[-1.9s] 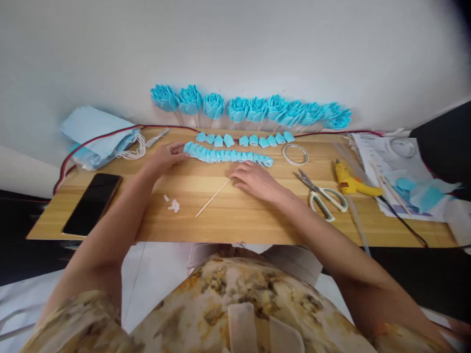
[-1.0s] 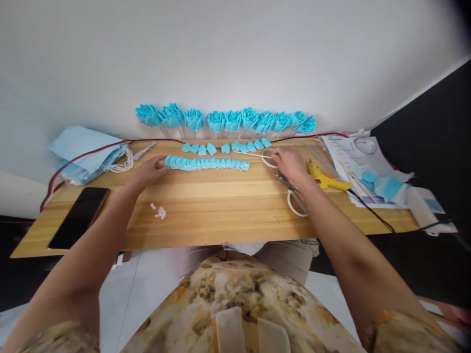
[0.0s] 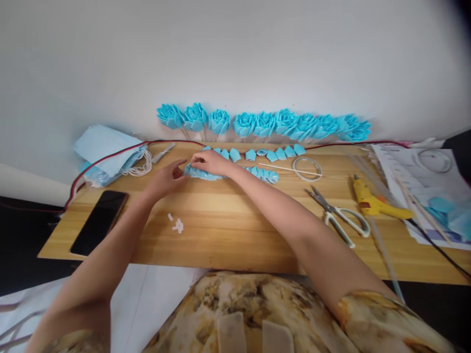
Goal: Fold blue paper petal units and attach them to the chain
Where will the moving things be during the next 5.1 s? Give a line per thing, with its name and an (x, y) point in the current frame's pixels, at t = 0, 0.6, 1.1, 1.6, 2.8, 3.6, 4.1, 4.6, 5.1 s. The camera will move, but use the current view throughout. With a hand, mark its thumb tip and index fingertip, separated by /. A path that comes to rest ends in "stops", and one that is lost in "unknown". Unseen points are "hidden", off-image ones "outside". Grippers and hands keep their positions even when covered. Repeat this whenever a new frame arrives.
thin wooden stick: (284, 169) (284, 169) (284, 169) (284, 169) (284, 169) (284, 169) (291, 171) (297, 172) (201, 207)
chain of blue petals: (221, 175) (217, 172) (228, 170) (230, 172) stops
left hand: (190, 177)/(187, 161) (182, 180)/(183, 169) (186, 170)/(188, 162) (237, 202)/(241, 195) (239, 248)/(247, 247) (238, 249)/(246, 247) (244, 252)/(239, 259) (236, 247)/(239, 257) (190, 241)/(194, 251)
right hand: (190, 164)/(190, 166) (199, 164)/(199, 157) (272, 173)/(266, 158) (269, 188)/(260, 167) (250, 148)/(246, 149) (254, 145)/(246, 142) (312, 170)/(304, 169) (313, 187)/(309, 189) (222, 213)/(221, 216)

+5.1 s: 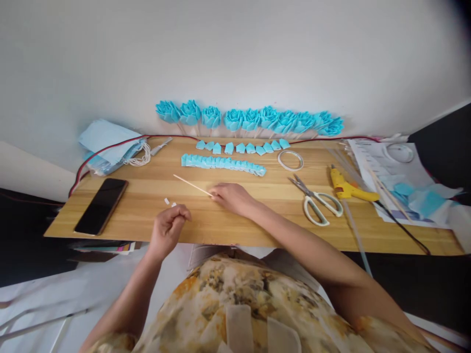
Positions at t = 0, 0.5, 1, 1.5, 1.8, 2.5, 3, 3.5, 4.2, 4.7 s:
thin wooden stick: (194, 186) (193, 183) (193, 183) (193, 183) (193, 183) (193, 183) (193, 183) (193, 183) (193, 183) (212, 197)
left hand: (184, 215)/(188, 224) (178, 153)/(185, 151) (192, 151)/(198, 153) (203, 152)/(207, 155) (209, 152)/(211, 156) (225, 154)/(228, 158) (236, 156)/(237, 161) (249, 157)/(250, 162) (209, 182)/(212, 184) (223, 205)/(219, 208)
right hand: (214, 197)/(213, 200) (232, 205)/(226, 202) (256, 214)/(248, 212) (257, 215)/(251, 213) (257, 215)/(251, 213) (257, 215)/(251, 214) (257, 216)/(250, 214) (257, 217)/(250, 215) (255, 219)/(247, 216) (254, 216)/(246, 211)

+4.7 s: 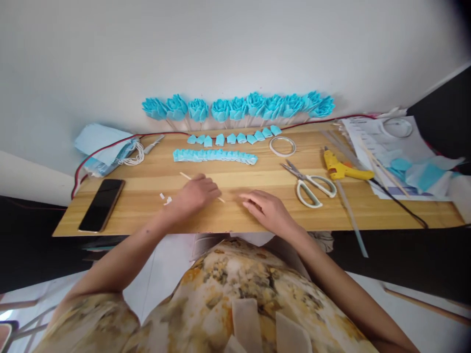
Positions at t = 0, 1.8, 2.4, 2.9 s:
thin wooden stick: (203, 188) (217, 188) stops
white-handled scissors: (305, 180) (300, 181) (287, 181) (285, 178)
left hand: (216, 195)/(213, 199) (172, 193)/(170, 186) (160, 194)/(157, 175) (260, 226)/(269, 223)
right hand: (245, 203)/(238, 199) (299, 197)/(306, 182) (297, 193)/(288, 176) (299, 189)/(292, 182)

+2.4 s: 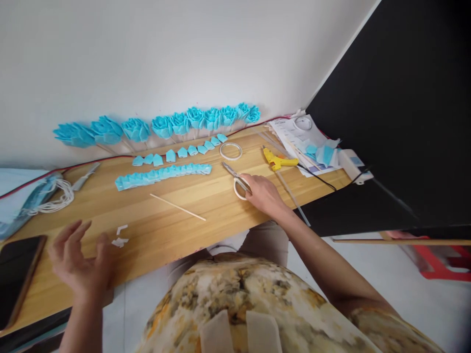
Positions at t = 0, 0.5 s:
left hand: (104, 237)/(91, 216) (223, 233)/(232, 227)

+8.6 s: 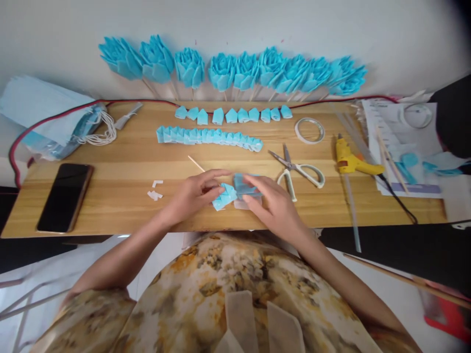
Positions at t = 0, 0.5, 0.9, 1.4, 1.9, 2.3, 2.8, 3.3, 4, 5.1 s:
folded blue petal unit: (224, 196) (228, 191) (227, 194) (233, 185) (234, 182) (240, 177) (239, 185) (231, 188) (288, 163) (274, 152)
left hand: (226, 188)/(232, 175) (226, 187)/(225, 194) (226, 187)/(220, 199) (230, 195)/(227, 197) (232, 188)/(225, 194) (200, 188)/(196, 193) (157, 191)/(164, 171) (229, 208)/(229, 192) (239, 171)/(248, 168) (243, 163)/(249, 167)
right hand: (246, 197)/(239, 178) (235, 191)/(233, 191) (235, 188)/(228, 185) (239, 182)/(234, 173) (242, 181)/(238, 171) (247, 176)/(243, 165) (252, 189)/(246, 196) (242, 189)/(237, 191) (293, 159)/(292, 151) (278, 147)/(273, 139)

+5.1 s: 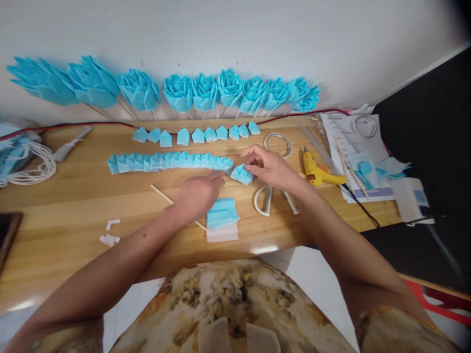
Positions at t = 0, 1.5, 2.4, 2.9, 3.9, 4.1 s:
right hand: (246, 168)/(241, 159) (242, 165)/(235, 156) (240, 164)/(233, 159) (239, 167)/(233, 165) (238, 165)/(230, 167) (237, 165)/(229, 168)

